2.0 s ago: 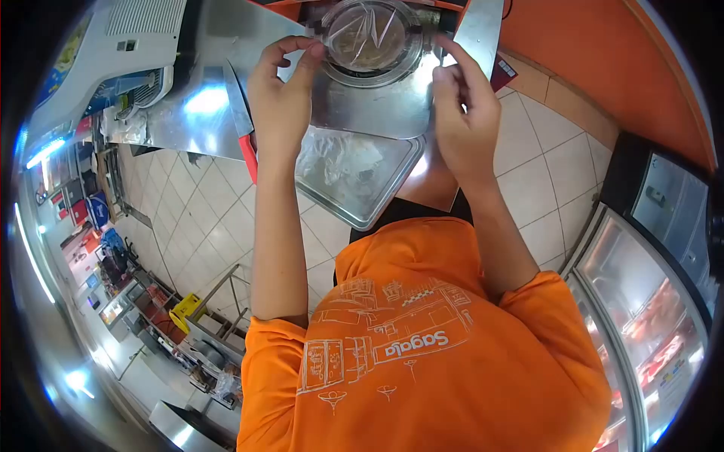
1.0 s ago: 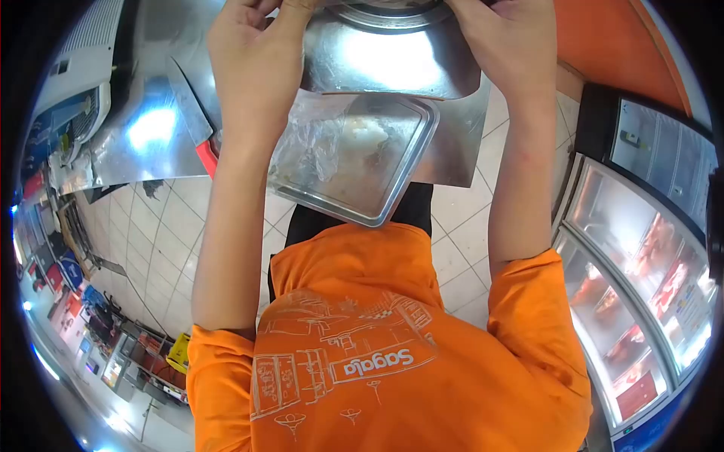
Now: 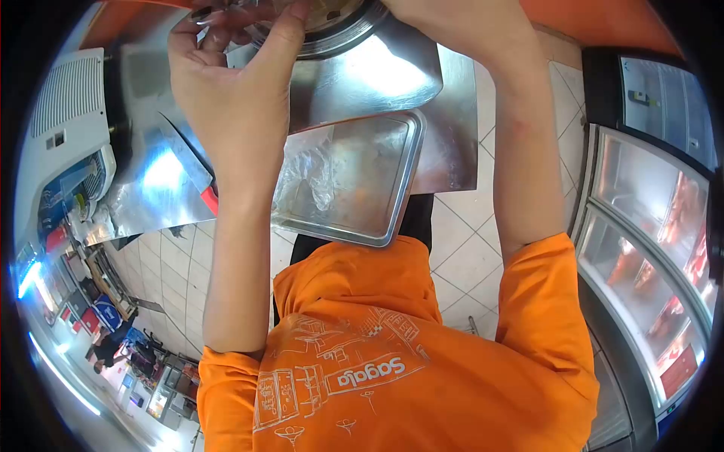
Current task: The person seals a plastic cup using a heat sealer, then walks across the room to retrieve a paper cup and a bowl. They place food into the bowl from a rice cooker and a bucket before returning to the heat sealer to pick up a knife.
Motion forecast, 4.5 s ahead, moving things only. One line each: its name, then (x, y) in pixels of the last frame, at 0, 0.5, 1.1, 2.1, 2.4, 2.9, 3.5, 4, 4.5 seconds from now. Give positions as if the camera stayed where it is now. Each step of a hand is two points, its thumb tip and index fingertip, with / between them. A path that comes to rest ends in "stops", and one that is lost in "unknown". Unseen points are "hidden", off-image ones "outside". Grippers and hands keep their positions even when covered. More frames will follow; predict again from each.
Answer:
scrap of clear sealing film: (238, 16) (231, 16) (232, 10) (237, 5) (244, 3) (247, 3) (245, 5) (232, 7) (229, 24)
left hand: (316, 9)/outside (300, 4)/(212, 5) outside outside outside outside (271, 7)/outside (247, 26)/(187, 40) (247, 32)/(178, 45)
right hand: outside outside outside outside outside outside outside (378, 19)/(343, 1) (356, 22)/(326, 5)

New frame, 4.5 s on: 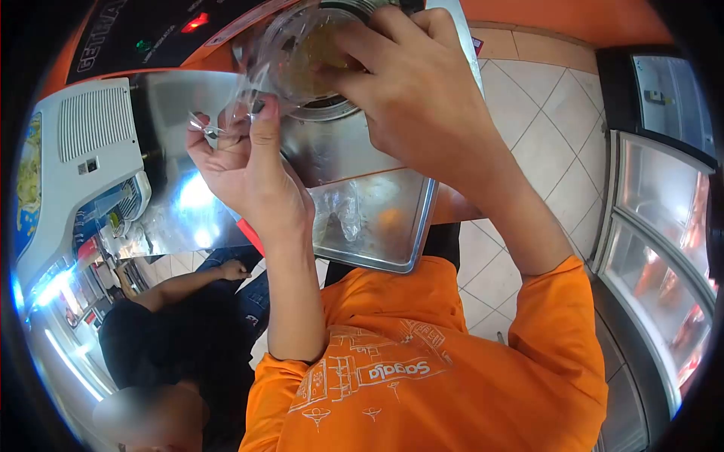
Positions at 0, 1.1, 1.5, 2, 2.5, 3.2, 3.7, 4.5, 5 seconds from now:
scrap of clear sealing film: (251, 88) (239, 82) (239, 70) (236, 75) (223, 73) (225, 88) (224, 86) (211, 78) (205, 78)
left hand: (269, 104)/(207, 110) (245, 107)/(168, 103) (288, 108)/(179, 89) (233, 104)/(170, 105) (218, 102)/(154, 103) (265, 92)/(165, 76) (240, 108)/(175, 91) (245, 84)/(174, 76) (211, 103)/(168, 85)
right hand: (363, 92)/(335, 76) (353, 92)/(313, 79) (340, 101)/(317, 90) (345, 112)/(323, 95) (338, 101)/(317, 81) (333, 91)/(303, 73) (343, 87)/(312, 72) (332, 101)/(312, 71) (326, 95)/(319, 71)

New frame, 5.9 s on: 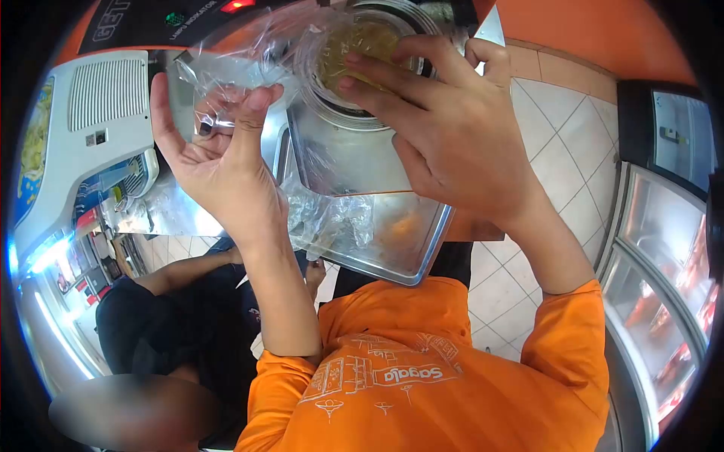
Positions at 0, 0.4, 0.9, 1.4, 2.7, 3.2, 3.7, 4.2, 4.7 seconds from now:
clear plastic cup of yellow drink: (356, 60) (356, 60) (356, 60) (375, 83) (403, 84) (367, 211) outside outside (185, 407)
scrap of clear sealing film: (235, 77) (250, 69) (275, 92) (275, 92) (276, 57) (274, 52) (301, 52) (306, 68) (327, 72)
left hand: (264, 93)/(173, 81) (255, 94)/(178, 81) (308, 191)/(286, 170) (365, 236)/(344, 188) (439, 145)/(250, 108) (423, 132)/(203, 129) (407, 223)/(213, 132) (389, 257)/(234, 190) (408, 272)/(272, 203)
right hand: (407, 117)/(355, 88) (460, 103)/(448, 65) (405, 156)/(419, 95) (432, 105)/(415, 93) (446, 111)/(412, 99) (483, 109)/(456, 96) (314, 52)/(325, 42) (268, 196)/(262, 137) (297, 151)/(284, 120)

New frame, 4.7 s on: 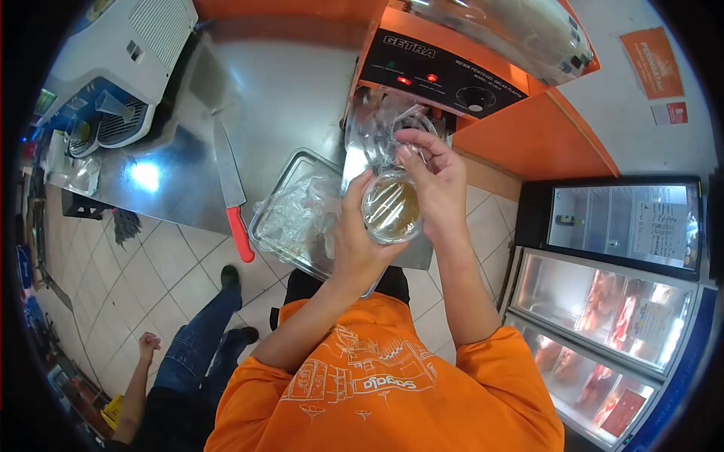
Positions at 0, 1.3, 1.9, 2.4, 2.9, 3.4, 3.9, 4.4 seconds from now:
clear plastic cup of yellow drink: (391, 208) (383, 201) (384, 202) (380, 204) (375, 204) (366, 209) (374, 214) (366, 206)
left hand: (408, 237)/(362, 171) (416, 212)/(350, 169) (413, 223)/(381, 161) (414, 220)/(375, 172) (411, 218)/(369, 170) (407, 221)/(357, 171) (413, 223)/(362, 176) (404, 223)/(347, 165)
right hand: (400, 150)/(397, 135) (405, 152)/(411, 138) (380, 162)/(388, 133) (390, 148)/(397, 130) (400, 138)/(405, 128) (363, 163)/(389, 112) (388, 158)/(387, 122) (400, 138)/(394, 108)

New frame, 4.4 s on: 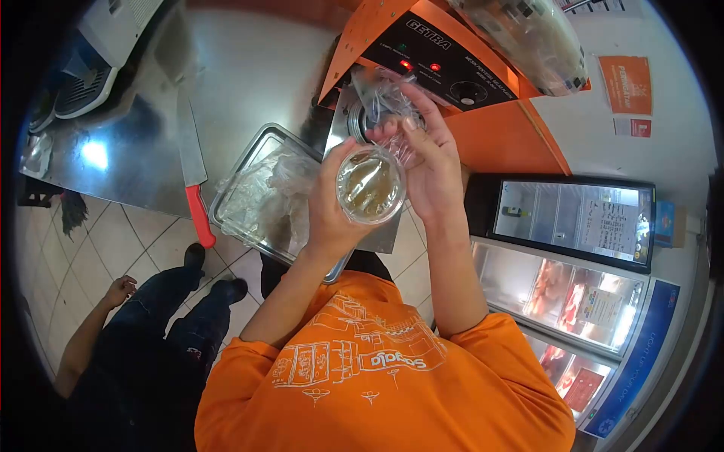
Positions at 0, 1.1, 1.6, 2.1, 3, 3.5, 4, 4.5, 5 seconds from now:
clear plastic cup of yellow drink: (370, 185) (366, 173) (368, 172) (378, 176) (374, 178) (372, 177) (370, 181) (372, 173) (379, 173)
scrap of clear sealing film: (385, 107) (384, 93) (383, 98) (379, 94) (385, 97) (384, 99) (385, 100) (384, 98) (380, 93)
left hand: (393, 205)/(347, 141) (388, 187)/(353, 137) (395, 190)/(341, 133) (397, 197)/(370, 140) (393, 198)/(362, 140) (398, 198)/(341, 127) (391, 196)/(341, 134) (396, 194)/(342, 135) (396, 198)/(373, 128)
right hand: (409, 120)/(402, 90) (421, 95)/(406, 94) (377, 123)/(395, 89) (383, 119)/(378, 87) (403, 132)/(393, 100) (385, 128)/(387, 97) (395, 139)/(399, 106) (384, 128)/(417, 84) (386, 122)/(423, 70)

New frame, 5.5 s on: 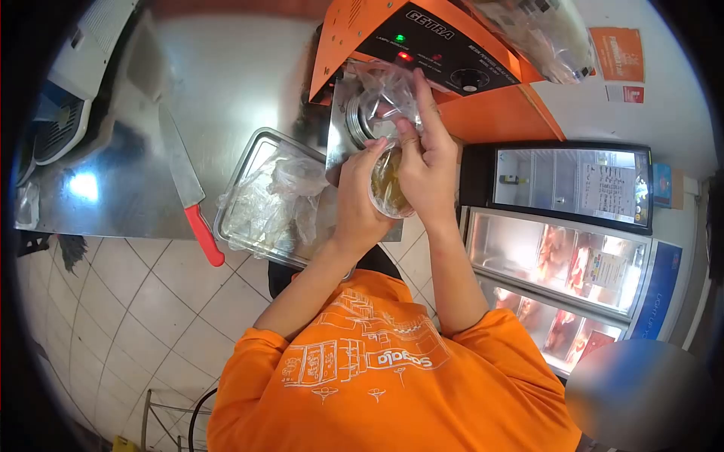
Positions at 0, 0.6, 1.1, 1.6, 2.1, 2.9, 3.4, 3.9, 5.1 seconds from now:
clear plastic cup of yellow drink: (390, 181) (387, 219) (378, 221) (395, 224) (377, 229) (394, 245) (393, 245) (393, 244) (294, 255)
scrap of clear sealing film: (382, 96) (394, 128) (393, 138) (407, 138) (398, 169) (416, 185) (391, 194) (392, 195) (295, 187)
left hand: (413, 202)/(378, 143) (406, 238)/(378, 183) (395, 241)/(365, 187) (413, 239)/(374, 185) (386, 253)/(368, 193) (389, 209)/(385, 189) (396, 190)/(386, 199) (401, 201)/(390, 209) (209, 213)/(218, 205)
right hand: (406, 126)/(418, 74) (418, 135)/(414, 125) (412, 115)/(414, 124) (426, 114)/(434, 102) (379, 249)/(415, 200) (375, 254)/(410, 219) (373, 253)/(409, 219) (378, 247)/(407, 223) (280, 265)/(295, 222)

